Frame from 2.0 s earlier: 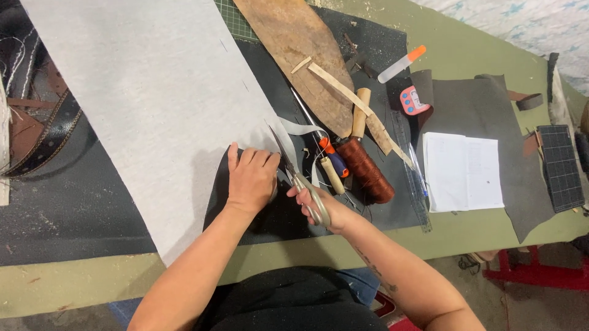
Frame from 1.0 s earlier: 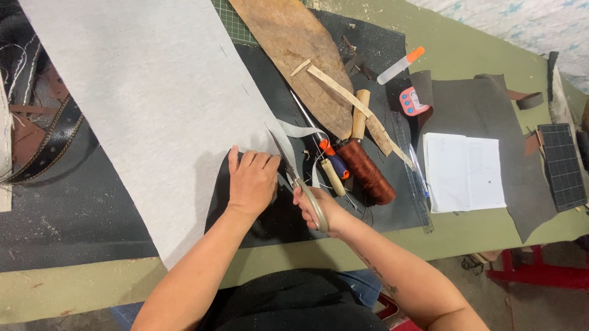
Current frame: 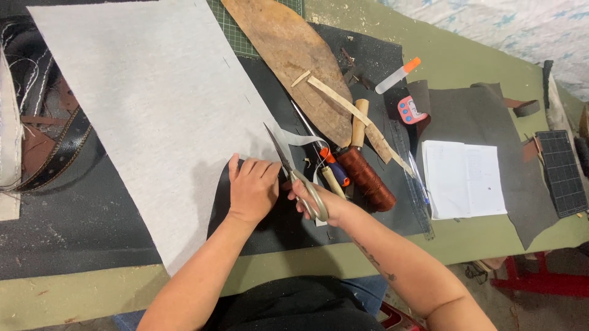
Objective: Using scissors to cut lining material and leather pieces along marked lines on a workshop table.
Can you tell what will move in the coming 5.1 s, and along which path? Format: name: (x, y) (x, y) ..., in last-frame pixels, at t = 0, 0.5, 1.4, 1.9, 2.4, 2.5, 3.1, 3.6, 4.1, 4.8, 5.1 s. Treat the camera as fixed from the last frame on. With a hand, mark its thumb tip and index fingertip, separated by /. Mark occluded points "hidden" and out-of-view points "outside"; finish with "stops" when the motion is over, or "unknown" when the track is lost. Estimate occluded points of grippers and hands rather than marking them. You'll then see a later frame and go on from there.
large metal scissors: (294, 173) (292, 170) (292, 172) (292, 172) (290, 173) (291, 172) (296, 181) (307, 212) (309, 214) (297, 200) (297, 202)
black leather sheet with white backing: (171, 126) (171, 128) (170, 130) (170, 129) (171, 133) (172, 135) (184, 149) (188, 162) (185, 157) stops
left hand: (272, 172)/(278, 166) (269, 172)/(278, 166) (273, 170)/(279, 166) (271, 170)/(279, 166) (273, 180)/(266, 154) (272, 181)/(264, 152) (230, 245)/(227, 218) (148, 238)/(143, 204) (269, 181)/(271, 175) (272, 178)/(277, 180) (275, 180)/(280, 181)
right hand: (296, 178)/(289, 197) (293, 171)/(290, 192) (290, 169)/(288, 193) (288, 171)/(288, 194) (290, 178)/(284, 192) (292, 175)/(283, 191) (305, 185)/(284, 201) (317, 223)/(294, 230) (317, 239)/(299, 231) (305, 224)/(291, 215) (301, 223)/(293, 225)

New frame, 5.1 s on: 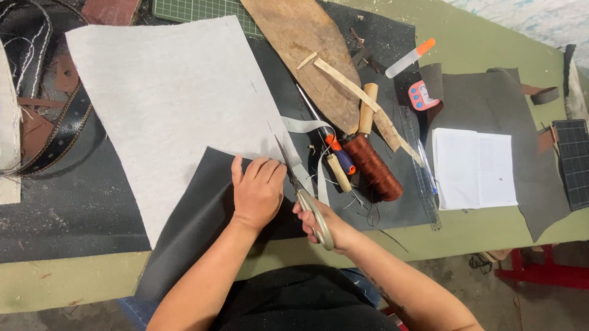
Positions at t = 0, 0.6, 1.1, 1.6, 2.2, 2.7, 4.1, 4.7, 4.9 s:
large metal scissors: (300, 190) (301, 191) (301, 193) (302, 192) (300, 182) (299, 183) (295, 172) stops
right hand: (304, 212)/(295, 213) (302, 199)/(297, 214) (300, 199)/(296, 215) (302, 201)/(298, 214) (303, 191)/(295, 200) (300, 189)/(292, 205) (295, 181)/(291, 197) (298, 174)/(290, 196) (298, 173)/(291, 196)

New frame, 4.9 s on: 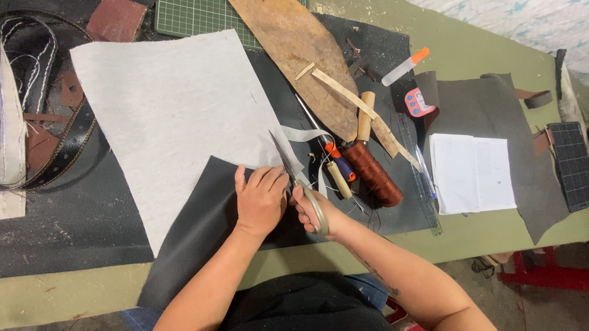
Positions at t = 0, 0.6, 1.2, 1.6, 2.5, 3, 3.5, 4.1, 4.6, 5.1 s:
large metal scissors: (295, 181) (295, 183) (296, 177) (293, 171) (293, 172) (292, 173) (293, 174) (289, 165) stops
right hand: (299, 181)/(292, 204) (293, 182)/(289, 205) (298, 190)/(295, 200) (295, 184)/(291, 195) (294, 175)/(289, 194) (291, 174)/(288, 195) (290, 176)/(288, 196) (286, 168)/(286, 183) (283, 160)/(281, 176) (282, 159)/(279, 179)

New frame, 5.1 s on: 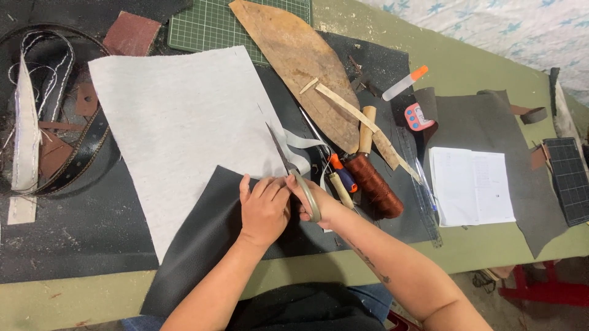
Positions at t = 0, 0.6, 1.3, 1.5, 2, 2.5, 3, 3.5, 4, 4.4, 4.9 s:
large metal scissors: (292, 171) (289, 173) (295, 172) (297, 173) (297, 174) (300, 177) (296, 176) (296, 199) (297, 201) (315, 192) (323, 186)
black leather sheet with white backing: (195, 162) (194, 164) (210, 160) (210, 162) (213, 166) (214, 135) (175, 122) (163, 115) (148, 78) (199, 133) (199, 133)
left hand: (283, 189)/(288, 190) (286, 189)/(285, 184) (208, 267)/(168, 244) (203, 269)/(149, 249) (176, 262)/(169, 259) (129, 93)/(119, 95) (267, 149)/(262, 118) (213, 96)/(214, 96) (165, 114)/(162, 75) (267, 179)/(272, 174) (272, 181)/(264, 156)
right hand: (287, 169)/(283, 189) (289, 178)/(283, 193) (299, 186)/(293, 192) (307, 179)/(291, 191) (305, 179)/(291, 191) (304, 181)/(290, 191) (302, 185)/(290, 190) (301, 224)/(293, 216) (296, 214)/(290, 215) (316, 202)/(303, 209) (325, 198)/(307, 207)

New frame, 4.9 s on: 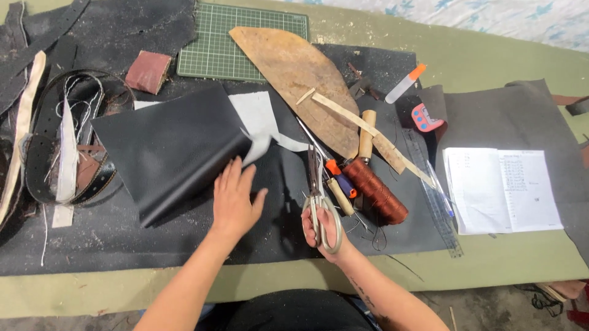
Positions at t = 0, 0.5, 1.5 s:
large metal scissors: (317, 195) (319, 195) (305, 228)
left hand: (262, 191)/(252, 168) (285, 175)/(284, 162) (273, 177)/(277, 169)
right hand: (319, 206)/(303, 216) (320, 206)/(304, 215) (311, 247)/(297, 244)

